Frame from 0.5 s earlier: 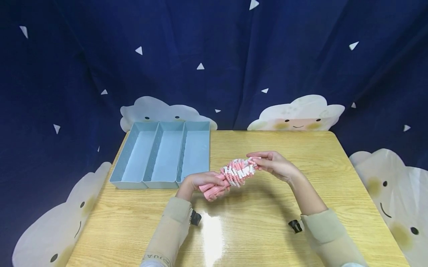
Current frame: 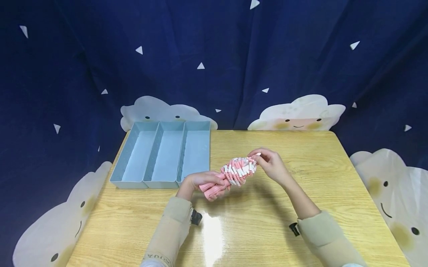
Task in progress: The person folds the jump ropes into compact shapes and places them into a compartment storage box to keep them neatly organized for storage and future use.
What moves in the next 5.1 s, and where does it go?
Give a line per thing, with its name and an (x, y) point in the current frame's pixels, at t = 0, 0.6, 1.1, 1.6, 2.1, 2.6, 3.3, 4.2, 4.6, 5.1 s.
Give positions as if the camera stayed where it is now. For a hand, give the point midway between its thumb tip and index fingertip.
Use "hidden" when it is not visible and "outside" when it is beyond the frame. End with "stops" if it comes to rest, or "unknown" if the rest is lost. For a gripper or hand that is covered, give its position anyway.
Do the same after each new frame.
pink and white beaded jump rope: (231, 177) (232, 179) (232, 179) (232, 179) (231, 179) (225, 171) (204, 157) (174, 148) (169, 147) (167, 148)
left hand: (228, 186) (229, 189) (230, 190) (229, 190) (229, 189) (224, 182) (206, 169) (179, 159) (175, 158) (173, 157)
right hand: (253, 157) (253, 155) (256, 154) (254, 154) (252, 152) (251, 144) (233, 146) (214, 157) (211, 158) (210, 159)

